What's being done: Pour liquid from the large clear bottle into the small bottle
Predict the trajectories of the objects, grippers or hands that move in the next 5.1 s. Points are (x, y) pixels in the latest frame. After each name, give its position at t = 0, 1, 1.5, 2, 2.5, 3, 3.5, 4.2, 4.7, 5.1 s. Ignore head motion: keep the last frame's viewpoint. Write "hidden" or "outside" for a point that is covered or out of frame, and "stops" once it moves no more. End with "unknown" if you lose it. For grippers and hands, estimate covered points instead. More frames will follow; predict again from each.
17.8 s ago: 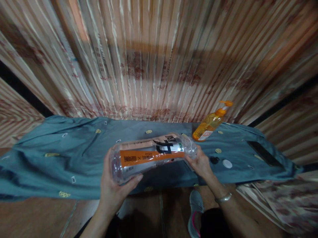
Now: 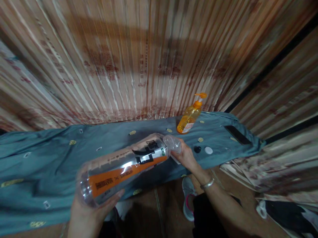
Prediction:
large clear bottle with orange label: hidden (124, 160) (125, 160) (125, 159) (129, 156) (129, 156) (130, 153) (128, 155) stops
small clear bottle: (175, 148) (176, 147) (175, 148) (175, 145) (175, 144) (175, 143) stops

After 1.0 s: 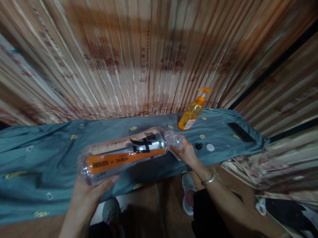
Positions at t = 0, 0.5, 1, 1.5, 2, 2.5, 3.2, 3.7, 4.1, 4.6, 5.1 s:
large clear bottle with orange label: (124, 155) (125, 155) (125, 154) (129, 151) (129, 151) (130, 148) (128, 150) stops
small clear bottle: (176, 143) (176, 145) (176, 141) (176, 140) (176, 140) (174, 139) stops

